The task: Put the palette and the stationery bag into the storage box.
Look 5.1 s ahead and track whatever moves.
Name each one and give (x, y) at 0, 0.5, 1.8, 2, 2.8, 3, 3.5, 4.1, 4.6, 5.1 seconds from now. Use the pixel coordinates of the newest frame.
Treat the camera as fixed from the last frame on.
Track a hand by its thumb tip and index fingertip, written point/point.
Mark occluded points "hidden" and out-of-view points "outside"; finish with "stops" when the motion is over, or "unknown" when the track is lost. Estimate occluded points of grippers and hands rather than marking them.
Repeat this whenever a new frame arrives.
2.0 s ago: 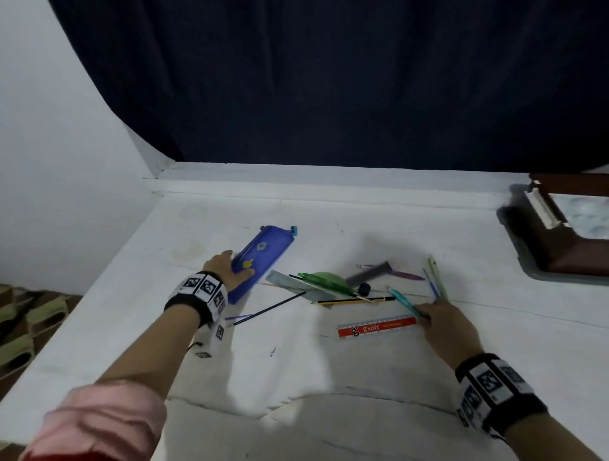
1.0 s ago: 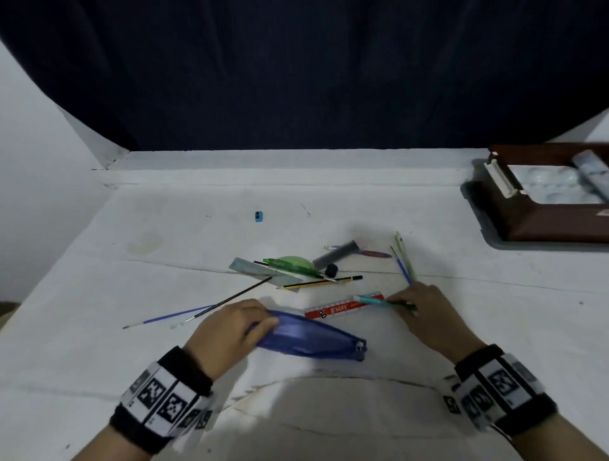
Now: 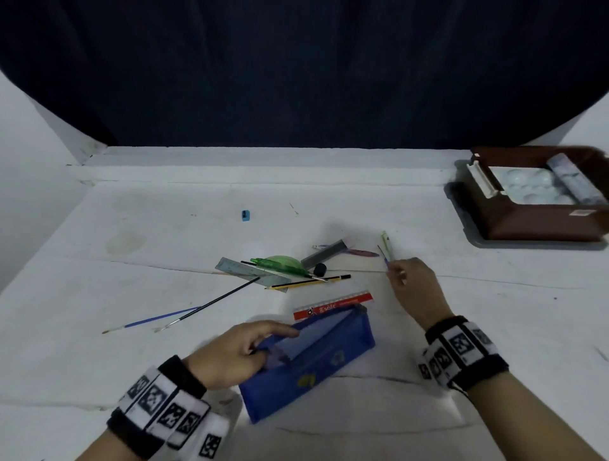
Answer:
blue mesh stationery bag: (306, 363) (321, 359) stops
teal pen: (300, 336) (290, 361) (290, 361) (290, 361) (290, 361) (290, 361) (290, 361) (290, 361) (290, 361) hidden
pale green pen: (389, 249) (402, 249) (412, 182) (384, 211) (370, 214) (345, 203) (299, 259) hidden hidden hidden
purple pen: (357, 252) (357, 252) (400, 251) (410, 288) (346, 260) (325, 236) (279, 243) (242, 252) (286, 263) (263, 212)
yellow and black pencil: (309, 281) (317, 278) (290, 252) (288, 237) (297, 209) (307, 225) (265, 237) hidden hidden hidden
green pen: (280, 267) (280, 267) (280, 267) (280, 267) (303, 213) (313, 226) (270, 239) (231, 262) (243, 241) (253, 222)
red and white ruler: (332, 305) (332, 305) (332, 305) (332, 305) (332, 305) (332, 305) (332, 305) (323, 308) (330, 308) (344, 249)
grey translucent ruler: (251, 273) (251, 273) (251, 273) (251, 273) (251, 273) (251, 273) (251, 273) (251, 273) (278, 268) (259, 205)
left hand: (268, 356)/(299, 334) (284, 290)/(278, 278) (286, 272)/(290, 261) (285, 253)/(286, 245) (299, 229)/(298, 229) (330, 247)/(322, 248) (289, 247)/(279, 264) (250, 259)/(240, 266) (272, 290)/(272, 271) (268, 231)/(261, 228)
right hand: (389, 271)/(387, 268) (411, 275)/(419, 280) (408, 204)/(397, 214) (385, 224)/(372, 231) (358, 234)/(348, 234) (333, 222)/(320, 224) (314, 259)/(300, 261) (330, 312)/(331, 299) (336, 309)/(339, 305) (342, 263)/(348, 258)

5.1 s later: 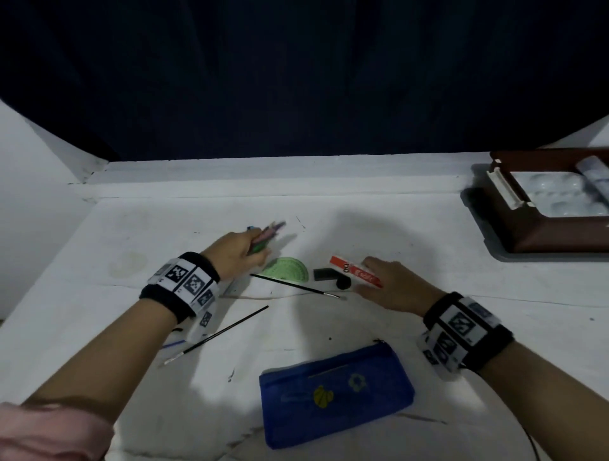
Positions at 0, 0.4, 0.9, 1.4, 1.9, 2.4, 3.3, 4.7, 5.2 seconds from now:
blue mesh stationery bag: (336, 394) (336, 394) (336, 394) (336, 394) (336, 394) (341, 415) (320, 401) (315, 405) (307, 412)
purple pen: (268, 233) (233, 197) (255, 212) (245, 213) (267, 256) (236, 249) (280, 270) hidden hidden
yellow and black pencil: hidden hidden hidden hidden hidden (261, 344) hidden (320, 413) hidden
green pen: (258, 246) (234, 207) (253, 221) (241, 225) (259, 275) (245, 280) (284, 316) (322, 420) hidden
red and white ruler: (356, 272) (276, 250) (268, 248) (267, 247) (333, 335) (347, 398) outside (437, 412) (322, 398)
grey translucent ruler: (262, 241) hidden hidden hidden hidden (264, 332) (301, 382) hidden hidden
green protractor: (285, 271) (285, 271) (274, 251) (273, 254) (335, 356) outside hidden outside (316, 457)
small blue sharpener: (251, 229) (251, 229) (255, 242) (261, 258) (268, 279) (257, 269) (302, 305) hidden hidden
left hand: (274, 254)/(267, 250) (241, 214)/(230, 222) (259, 233)/(246, 230) (251, 235)/(243, 233) (281, 283)/(269, 289) (274, 263)/(270, 277) (315, 306)/(325, 315) (280, 418)/(295, 383) (279, 439)/(295, 379)
right hand: (355, 287)/(361, 282) (282, 275)/(290, 254) (284, 278)/(287, 255) (283, 272)/(288, 261) (344, 343)/(351, 351) (360, 400)/(351, 391) outside/(346, 452) (406, 397)/(384, 410) (320, 418)/(325, 382)

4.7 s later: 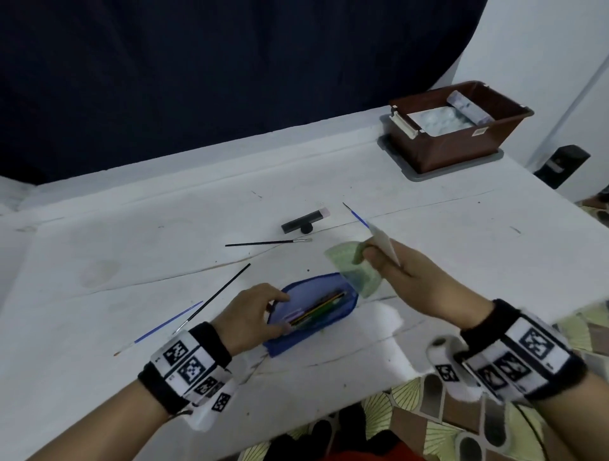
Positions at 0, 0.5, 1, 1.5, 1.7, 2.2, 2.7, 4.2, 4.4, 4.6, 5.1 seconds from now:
blue mesh stationery bag: (310, 312) (306, 316) (306, 312) (296, 301) (293, 299) (293, 300) (274, 309) (264, 307) (272, 307) (307, 298) hidden
red and white ruler: (383, 243) (314, 274) (296, 311) (296, 299) (296, 294) (296, 294) hidden hidden hidden hidden hidden
green protractor: (353, 266) (322, 296) (300, 318) (293, 295) (293, 295) (293, 295) hidden hidden hidden hidden hidden
dark pencil lead case: (304, 221) (304, 221) (304, 221) (301, 222) (296, 226) (304, 231) (255, 302) hidden hidden hidden hidden
small round black object: (306, 228) (306, 228) (306, 228) (306, 228) (305, 227) (292, 254) (273, 295) hidden hidden hidden hidden
left hand: (287, 322)/(291, 297) (291, 332)/(290, 293) (280, 329)/(278, 301) (236, 303)/(260, 286) (238, 298)/(257, 283) (241, 301)/(257, 284) (262, 322)/(257, 289) (314, 292)/(322, 283) (306, 294)/(311, 286) (255, 296)/(261, 288) unknown
right hand: (366, 251)/(355, 264) (316, 292)/(313, 271) (319, 299)/(303, 301) (313, 222)/(307, 218) (304, 229)/(295, 219) (314, 233)/(309, 224) (273, 296)/(254, 292) (321, 298)/(320, 293) (326, 296)/(325, 290) (355, 281)/(357, 277) unknown

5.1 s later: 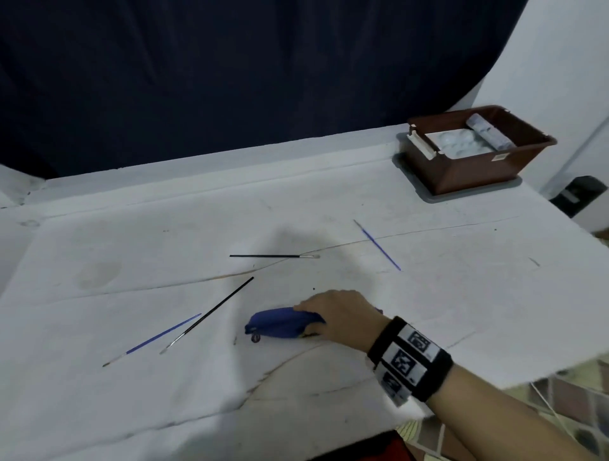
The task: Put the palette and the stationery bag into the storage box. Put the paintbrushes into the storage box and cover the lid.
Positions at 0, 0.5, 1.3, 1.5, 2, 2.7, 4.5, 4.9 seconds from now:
blue paintbrush: (378, 245) (378, 245) (378, 245) (378, 245) (378, 245) (378, 245) hidden (286, 271)
blue paintbrush: (153, 339) (153, 339) (153, 339) (153, 339) (153, 339) (153, 339) (153, 339) (164, 332)

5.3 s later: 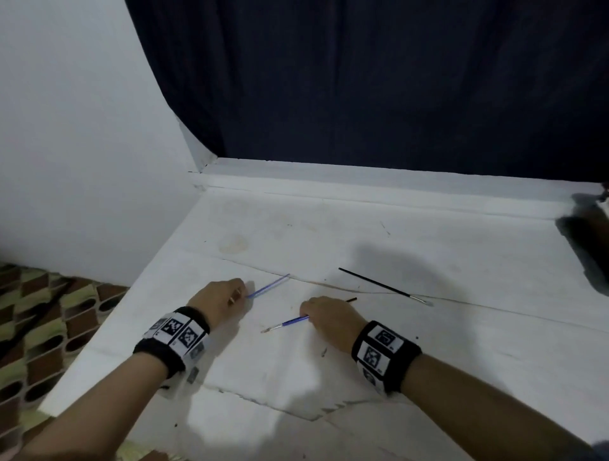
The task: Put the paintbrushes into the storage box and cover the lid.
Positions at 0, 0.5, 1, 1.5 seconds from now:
blue paintbrush: (293, 321) (296, 325) (407, 317) (526, 324)
blue paintbrush: (265, 287) (310, 236) (373, 252) hidden
black paintbrush: (349, 300) (292, 322) (410, 318) (535, 347)
black paintbrush: (384, 286) (384, 286) (384, 286) (406, 293)
left hand: (245, 302)/(242, 304) (290, 231)/(286, 223) (381, 255)/(380, 257) (395, 286)/(394, 285)
right hand: (319, 316)/(307, 316) (332, 343)/(329, 343) (425, 317)/(416, 313) (536, 346)/(530, 343)

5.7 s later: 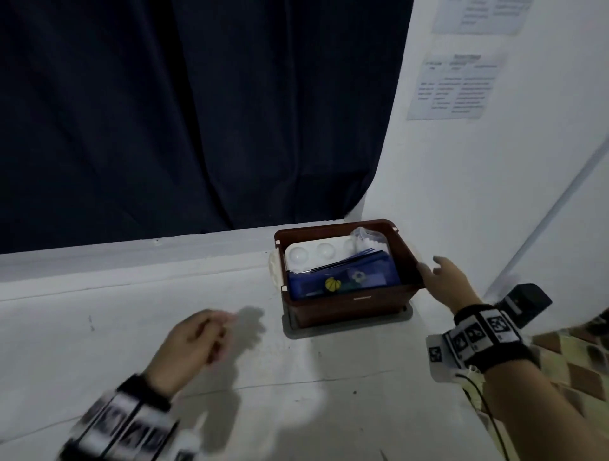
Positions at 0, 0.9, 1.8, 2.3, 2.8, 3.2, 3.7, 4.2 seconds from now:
brown storage box: hidden (151, 346) (84, 373) (76, 391) stops
grey plastic lid: (347, 325) (347, 325) (347, 325) (347, 325) (330, 314) (243, 301) (71, 359) (84, 356)

